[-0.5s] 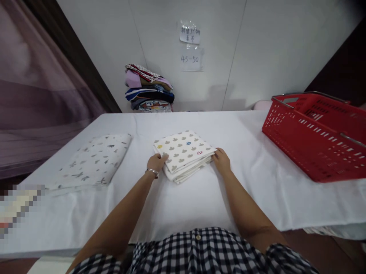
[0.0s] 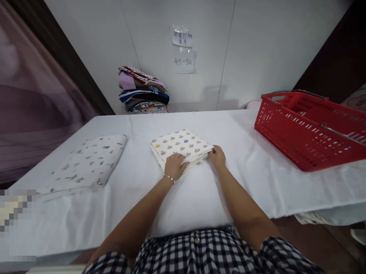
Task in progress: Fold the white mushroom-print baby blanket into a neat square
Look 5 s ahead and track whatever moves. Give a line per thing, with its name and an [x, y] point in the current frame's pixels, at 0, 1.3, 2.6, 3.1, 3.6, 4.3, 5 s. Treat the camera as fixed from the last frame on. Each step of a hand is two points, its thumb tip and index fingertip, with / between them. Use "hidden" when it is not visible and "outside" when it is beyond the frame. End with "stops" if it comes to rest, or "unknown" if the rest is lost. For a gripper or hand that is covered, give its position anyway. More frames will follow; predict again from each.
right hand: [211, 151]/[209, 151] [204, 155]/[203, 154] [198, 163]/[197, 157] [200, 164]/[200, 162] [200, 164]/[199, 161] [199, 165]/[198, 163] [207, 156]/[207, 155]

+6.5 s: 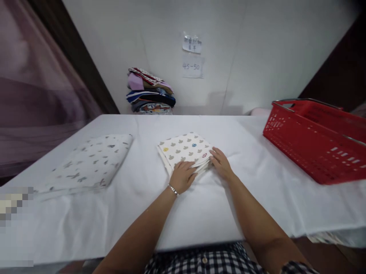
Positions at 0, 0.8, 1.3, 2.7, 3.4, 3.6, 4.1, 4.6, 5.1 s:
left hand: [196, 174]/[197, 172] [164, 146]/[162, 149] [162, 147]/[155, 149] [175, 170]/[172, 175] [167, 153]/[167, 153] [162, 146]/[162, 147] [160, 145]/[160, 144] [159, 149]/[160, 148] [166, 148]/[162, 148]
right hand: [212, 157]/[210, 150] [188, 179]/[182, 172] [187, 181]/[181, 175] [176, 185]/[174, 175] [181, 180]/[174, 176] [182, 179]/[174, 174] [186, 176]/[178, 169] [183, 180]/[175, 177] [182, 184]/[174, 182]

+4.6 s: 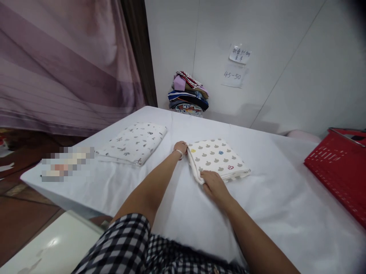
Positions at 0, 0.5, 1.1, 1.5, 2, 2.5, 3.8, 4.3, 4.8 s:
white mushroom-print baby blanket: [217, 159] [217, 160] [217, 160] [216, 160] [215, 159] [210, 159] [217, 168] [219, 170] [225, 160]
left hand: [187, 146]/[188, 145] [193, 147]/[190, 145] [192, 159]/[190, 162] [194, 165]/[193, 167] [194, 162]/[194, 166] [197, 162]/[191, 160] [185, 179]/[197, 170] [192, 194]/[198, 171] [193, 172]/[191, 160]
right hand: [206, 182]/[200, 176] [204, 185]/[197, 180] [201, 170]/[202, 172] [201, 168]/[200, 169] [191, 177]/[194, 172] [230, 165]/[227, 160] [244, 196]/[238, 183] [249, 171]/[244, 162] [264, 151]/[263, 146]

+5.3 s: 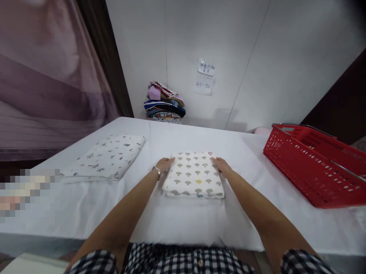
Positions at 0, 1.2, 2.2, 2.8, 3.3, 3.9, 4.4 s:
left hand: [177, 158]/[172, 159] [169, 184]/[166, 189] [181, 186]/[181, 176] [184, 194]/[185, 181] [182, 196]/[182, 184] [184, 181]/[180, 170] [187, 164]/[181, 156]
right hand: [212, 157]/[212, 157] [193, 197]/[187, 192] [211, 197]/[210, 181] [219, 195]/[218, 180] [222, 198]/[217, 185] [198, 183]/[199, 172] [202, 161]/[207, 154]

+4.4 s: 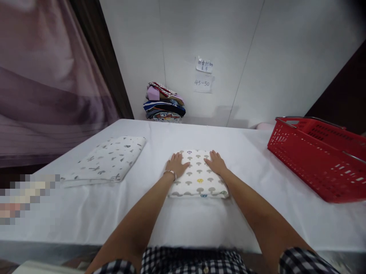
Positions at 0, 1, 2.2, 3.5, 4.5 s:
white mushroom-print baby blanket: [197, 173] [202, 168] [209, 164] stops
right hand: [205, 158]/[209, 151] [222, 155]/[222, 145] [237, 172]/[234, 169] [229, 180]/[227, 173] [238, 181]/[234, 175]

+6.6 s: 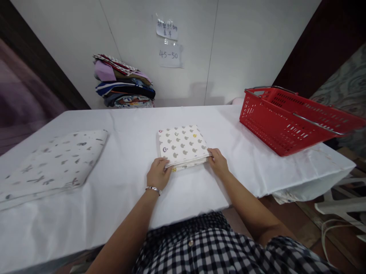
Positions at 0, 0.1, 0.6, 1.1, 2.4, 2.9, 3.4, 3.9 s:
left hand: [170, 166]/[170, 162] [171, 166]/[170, 160] [164, 168]/[164, 157] [164, 168]/[165, 158] [165, 165]/[162, 171] [167, 165]/[162, 161] [170, 165]/[168, 167] [163, 160]/[166, 162]
right hand: [211, 157]/[207, 150] [209, 157]/[206, 149] [211, 156]/[206, 151] [210, 157]/[208, 154] [210, 158]/[209, 156] [209, 153]/[210, 147] [204, 150]/[202, 141] [179, 155]/[179, 147]

